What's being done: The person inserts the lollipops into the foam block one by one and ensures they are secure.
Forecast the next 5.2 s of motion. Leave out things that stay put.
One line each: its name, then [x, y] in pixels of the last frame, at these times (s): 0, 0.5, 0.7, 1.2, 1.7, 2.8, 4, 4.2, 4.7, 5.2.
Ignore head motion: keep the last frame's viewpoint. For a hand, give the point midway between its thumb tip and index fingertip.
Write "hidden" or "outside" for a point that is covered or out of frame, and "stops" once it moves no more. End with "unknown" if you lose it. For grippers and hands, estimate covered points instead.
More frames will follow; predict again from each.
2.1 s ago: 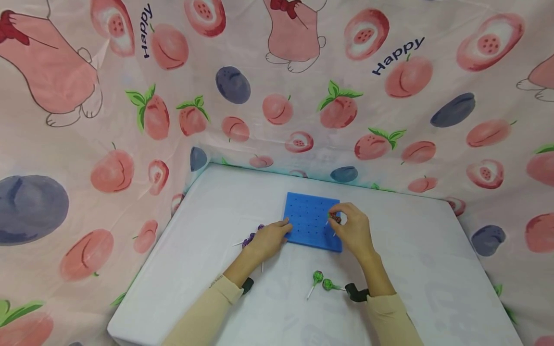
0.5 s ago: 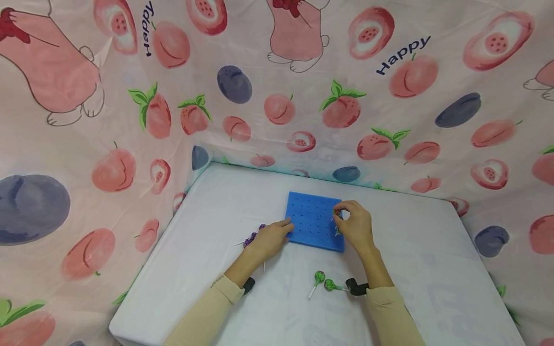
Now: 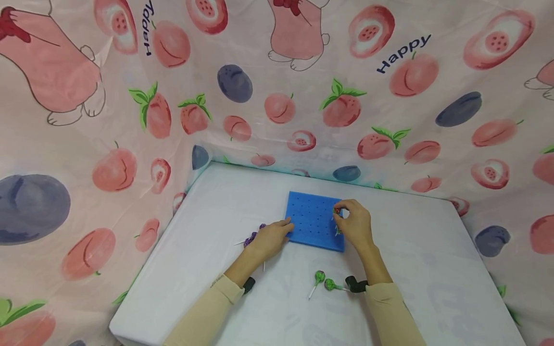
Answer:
red lollipop: [338, 211] [338, 213] [339, 213] [339, 215] [339, 215] [339, 221] hidden hidden [341, 228] [341, 228]
right hand: [335, 211] [334, 213] [333, 214] [332, 214] [333, 213] [332, 218] [330, 233] [326, 237] [321, 246] [319, 262]

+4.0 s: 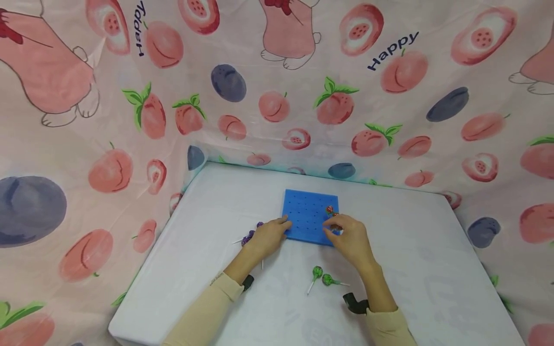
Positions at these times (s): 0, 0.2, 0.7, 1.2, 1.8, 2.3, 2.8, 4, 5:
green lollipop: [317, 272] [317, 272] [317, 272] [317, 272] [316, 273] [315, 273] [315, 272] [316, 258] [320, 242]
right hand: [326, 228] [323, 232] [318, 242] [316, 257] [318, 268] [315, 270] [314, 270] [315, 259] [320, 243]

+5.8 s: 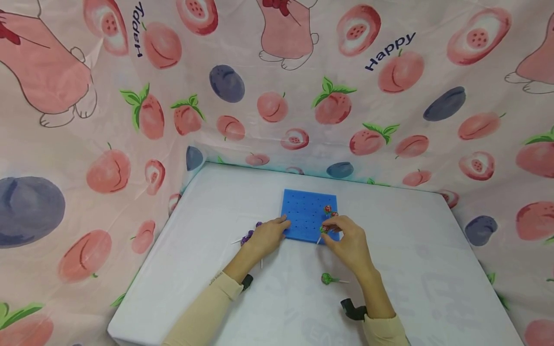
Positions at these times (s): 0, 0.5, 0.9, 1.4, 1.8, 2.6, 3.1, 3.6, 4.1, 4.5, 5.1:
green lollipop: [324, 230] [326, 225] [328, 219] [328, 215] stops
right hand: [324, 230] [327, 225] [328, 220] [328, 215] stops

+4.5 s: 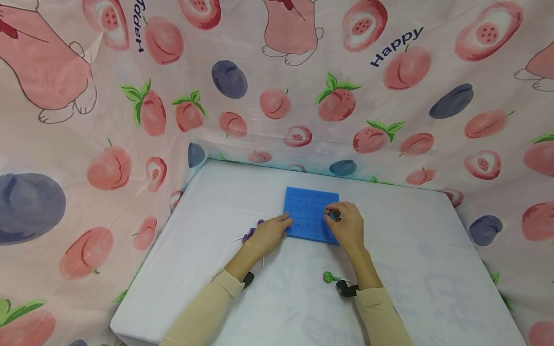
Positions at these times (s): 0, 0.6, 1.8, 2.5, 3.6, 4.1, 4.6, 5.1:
right hand: [327, 212] [328, 213] [325, 216] [313, 234] [328, 281] [328, 283] [325, 282] [325, 279]

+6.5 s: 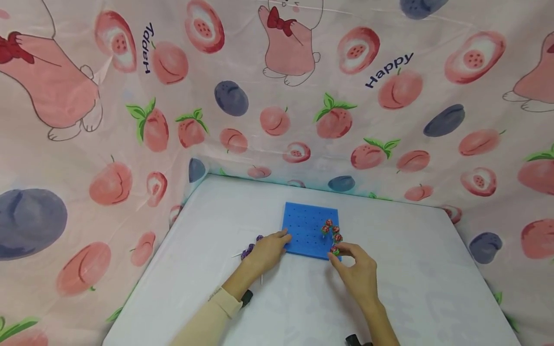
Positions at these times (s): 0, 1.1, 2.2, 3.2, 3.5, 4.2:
green lollipop: [335, 252] [332, 237] stops
right hand: [333, 251] [330, 239] stops

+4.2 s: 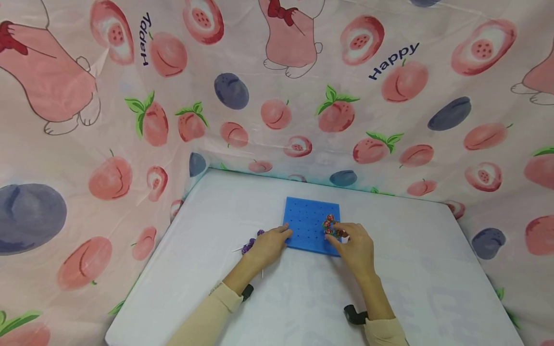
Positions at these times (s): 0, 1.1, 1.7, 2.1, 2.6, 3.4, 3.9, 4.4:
purple lollipop: [261, 233] [261, 233] [261, 233] [264, 234] [267, 237] [269, 236] [270, 228] [271, 224]
left hand: [291, 238] [291, 239] [289, 239] [287, 234] [273, 237] [273, 239] [274, 231] [277, 226]
right hand: [331, 232] [339, 245] stops

